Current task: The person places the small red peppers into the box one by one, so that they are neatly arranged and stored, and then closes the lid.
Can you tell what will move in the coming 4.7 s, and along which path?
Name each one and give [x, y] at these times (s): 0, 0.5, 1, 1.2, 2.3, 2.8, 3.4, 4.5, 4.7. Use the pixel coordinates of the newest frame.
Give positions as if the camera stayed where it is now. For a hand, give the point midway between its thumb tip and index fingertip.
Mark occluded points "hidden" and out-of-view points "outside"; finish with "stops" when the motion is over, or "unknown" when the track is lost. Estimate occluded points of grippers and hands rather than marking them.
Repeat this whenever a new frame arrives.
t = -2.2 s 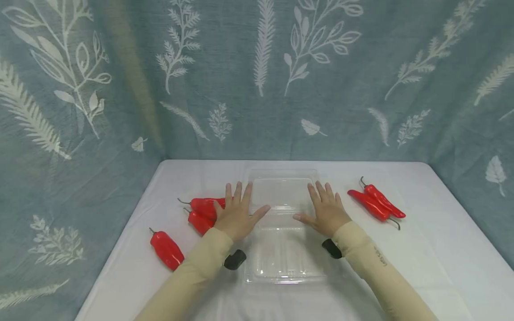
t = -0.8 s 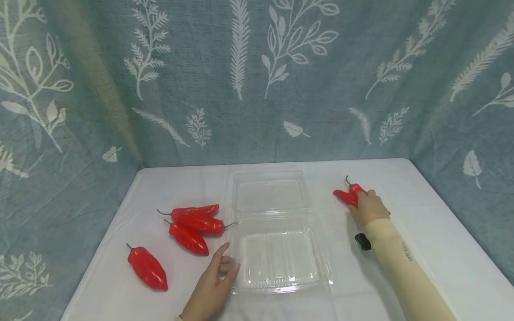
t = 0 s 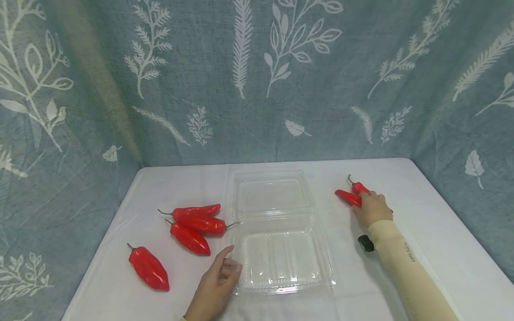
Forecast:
red pepper: [356, 202] [357, 198] [354, 188] [350, 185] [301, 193] [278, 220] [272, 233] stops
right hand: [343, 201] [344, 199] [341, 190] [337, 186] [292, 197] [271, 219] [268, 228] stops

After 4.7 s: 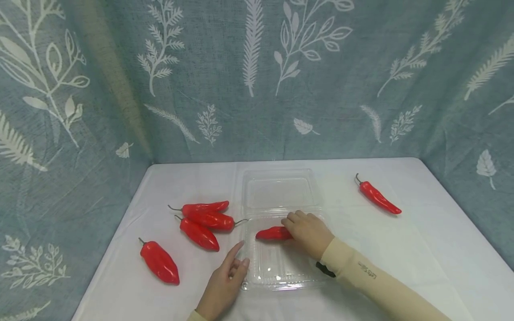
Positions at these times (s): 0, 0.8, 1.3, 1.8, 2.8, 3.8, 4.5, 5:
slender red pepper: [379, 198] [379, 198] [379, 198] [378, 195] [377, 195] [375, 185] [342, 190] [316, 206]
right hand: [275, 229] [334, 182] [355, 186] [355, 189] [356, 192] [351, 179] [319, 183] [295, 202]

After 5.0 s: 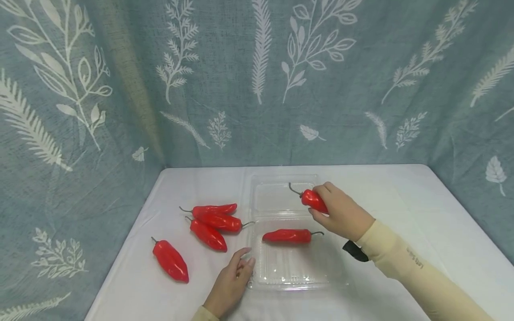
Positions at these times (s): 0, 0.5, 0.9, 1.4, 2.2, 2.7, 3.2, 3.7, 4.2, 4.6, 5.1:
slender red pepper: [321, 204] [300, 236] [296, 257] [300, 263] [301, 265] [315, 267] stops
left hand: [243, 250] [244, 250] [243, 250] [244, 249] [245, 250] [245, 250] [253, 250] [262, 247] [237, 253] [189, 253] [171, 260]
right hand: [301, 203] [279, 235] [276, 253] [282, 260] [281, 266] [290, 233] [326, 219] [329, 225] stops

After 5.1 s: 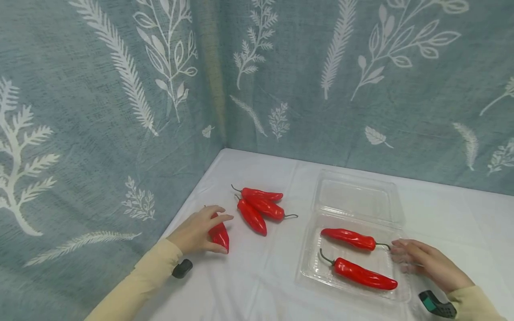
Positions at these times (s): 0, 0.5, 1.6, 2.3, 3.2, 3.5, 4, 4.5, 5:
plump red pepper: [218, 232] [218, 233] [225, 215] [263, 208] [341, 228] [355, 239] [355, 251] [354, 254] [354, 256]
left hand: [221, 232] [218, 236] [227, 217] [266, 210] [340, 227] [351, 237] [351, 249] [349, 252] [348, 255]

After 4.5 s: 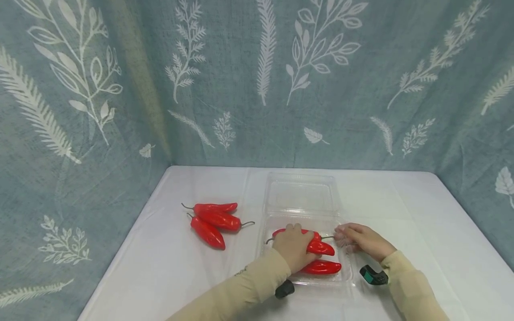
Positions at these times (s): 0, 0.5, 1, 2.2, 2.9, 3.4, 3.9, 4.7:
plump red pepper: [308, 246] [308, 248] [309, 248] [300, 249] stops
short red pepper: [207, 233] [207, 233] [207, 233] [207, 233] [207, 233] [207, 233] [207, 233] [203, 242]
left hand: [302, 246] [301, 249] [302, 247] [286, 243] [202, 213] [213, 220] [216, 223] [213, 224]

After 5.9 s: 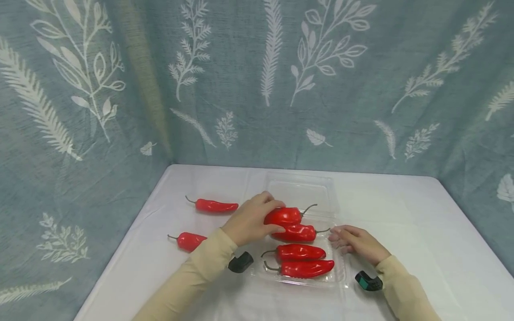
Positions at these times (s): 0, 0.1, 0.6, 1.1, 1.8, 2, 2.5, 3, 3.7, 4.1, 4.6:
red pepper: [277, 217] [280, 218] [294, 236] [301, 254] [302, 266] [301, 266] [301, 268] [300, 268] [296, 269] stops
left hand: [273, 217] [277, 218] [291, 235] [299, 253] [296, 267] [296, 266] [297, 269] [294, 265] [221, 204] [212, 201] [212, 206]

